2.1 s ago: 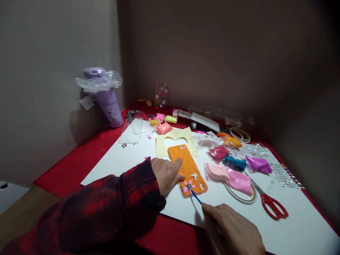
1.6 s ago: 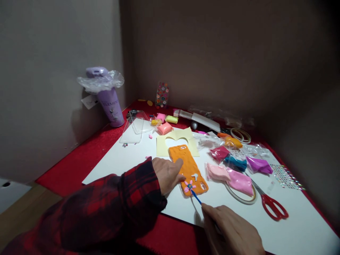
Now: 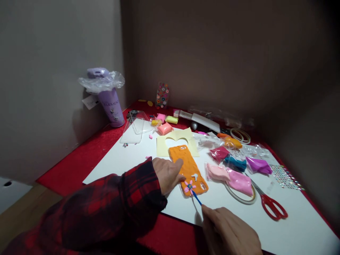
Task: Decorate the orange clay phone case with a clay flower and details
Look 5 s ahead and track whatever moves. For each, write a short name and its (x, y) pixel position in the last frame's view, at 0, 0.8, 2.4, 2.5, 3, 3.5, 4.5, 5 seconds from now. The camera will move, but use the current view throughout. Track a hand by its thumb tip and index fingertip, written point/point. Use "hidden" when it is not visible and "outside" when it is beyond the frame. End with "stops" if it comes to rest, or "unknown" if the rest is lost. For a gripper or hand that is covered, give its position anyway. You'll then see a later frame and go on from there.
blue sculpting tool: (199, 201) (207, 184) (204, 186) (204, 186) (204, 186) (204, 185) (204, 185) (210, 179)
right hand: (208, 219)/(202, 210) (224, 186)/(212, 183) (219, 188)/(208, 187) (218, 188)/(208, 186) (218, 186)/(208, 184) (217, 186)/(208, 183) (218, 185)/(208, 184) (220, 186)/(214, 181)

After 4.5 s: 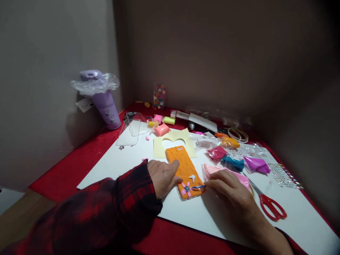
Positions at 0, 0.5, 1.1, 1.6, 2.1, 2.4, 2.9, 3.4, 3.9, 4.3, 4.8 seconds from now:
blue sculpting tool: (201, 187) (206, 180) (189, 204) (184, 184) stops
left hand: (181, 178)/(174, 171) (171, 165)/(167, 164) (176, 168)/(172, 166) (166, 164)/(166, 161) (173, 154)/(173, 156) stops
right hand: (215, 187)/(205, 186) (217, 188)/(211, 182) (202, 211)/(194, 206) (199, 186)/(190, 185) (196, 187)/(188, 183) stops

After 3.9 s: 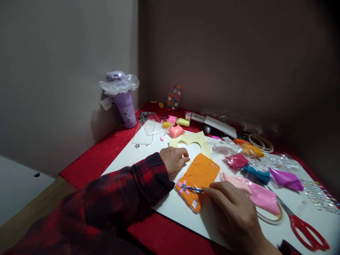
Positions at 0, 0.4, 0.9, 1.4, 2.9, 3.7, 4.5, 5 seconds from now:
orange clay phone case: (197, 181) (197, 181) (197, 181) (197, 181) (197, 181) (197, 181) (197, 173) (196, 172)
blue sculpting tool: (199, 190) (200, 190) (200, 189) (198, 189) (201, 191) (216, 196) (228, 222) (211, 216)
left hand: (189, 159)/(187, 159) (189, 158)/(188, 159) (189, 158)/(188, 160) (188, 159)/(187, 160) (189, 159)/(187, 160) (180, 162)/(184, 161) (185, 154)/(183, 149) (183, 150)/(174, 149)
right hand: (214, 195)/(204, 193) (216, 196)/(206, 193) (215, 197)/(207, 192) (213, 195)/(205, 191) (216, 198)/(206, 194) (219, 197)/(217, 197) (226, 206)/(219, 193) (217, 206)/(215, 207)

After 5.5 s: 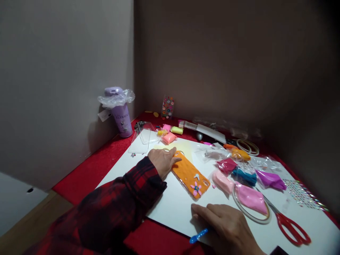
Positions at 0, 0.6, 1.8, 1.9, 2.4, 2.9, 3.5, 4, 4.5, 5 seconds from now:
orange clay phone case: (190, 176) (189, 178) (189, 194) stops
blue sculpting tool: (200, 235) (205, 220) (206, 219) (207, 219) (208, 218) (206, 216) (204, 215) (206, 215) (206, 217) (208, 213)
yellow paper with heart cutout: (176, 149) (176, 153) (167, 159) stops
left hand: (180, 159)/(175, 150) (181, 158)/(174, 154) (187, 187)/(176, 180) stops
right hand: (201, 216)/(197, 212) (208, 209)/(205, 207) (216, 207)/(203, 195) (215, 206)/(203, 195) (216, 205)/(205, 194) (213, 204)/(204, 193) (211, 204)/(203, 192) (210, 204)/(202, 192) (211, 205)/(203, 194) (212, 201)/(203, 188)

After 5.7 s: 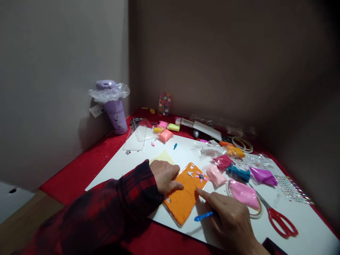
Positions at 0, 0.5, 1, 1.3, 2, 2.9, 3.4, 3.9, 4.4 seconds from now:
orange clay phone case: (185, 193) (185, 193) (185, 193) (184, 193) (185, 194) (185, 194) (191, 197) (194, 201) (197, 198)
blue sculpting tool: (205, 215) (199, 214) (202, 214) (200, 214) (211, 214) (210, 211) (209, 208) (214, 208) (234, 202)
left hand: (185, 187)/(174, 179) (185, 188)/(174, 179) (186, 188)/(174, 180) (185, 188)/(174, 180) (185, 188)/(173, 180) (181, 170)/(174, 173) (191, 174)/(181, 176) (195, 180)/(187, 172) (196, 181)/(189, 172)
right hand: (209, 202)/(199, 192) (205, 202)/(197, 191) (207, 200)/(199, 190) (206, 202)/(197, 190) (213, 199)/(205, 189) (215, 203)/(208, 201) (213, 200)/(206, 191) (212, 197)/(204, 190) (216, 190)/(208, 186)

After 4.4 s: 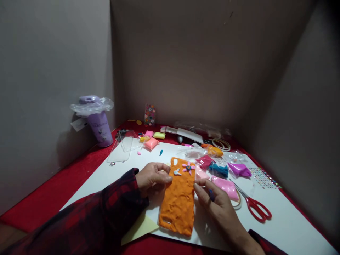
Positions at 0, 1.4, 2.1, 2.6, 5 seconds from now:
orange clay phone case: (179, 197) (183, 206) stops
blue sculpting tool: (211, 194) (216, 191) (216, 191) (218, 188) (192, 184)
left hand: (176, 179)/(172, 174) (180, 186)/(173, 178) (181, 186)/(173, 179) (180, 185)/(172, 177) (180, 182)/(180, 185)
right hand: (196, 186)/(190, 185) (193, 187)/(195, 197) (194, 188)/(187, 185) (197, 186)/(192, 190) (204, 195)/(200, 189)

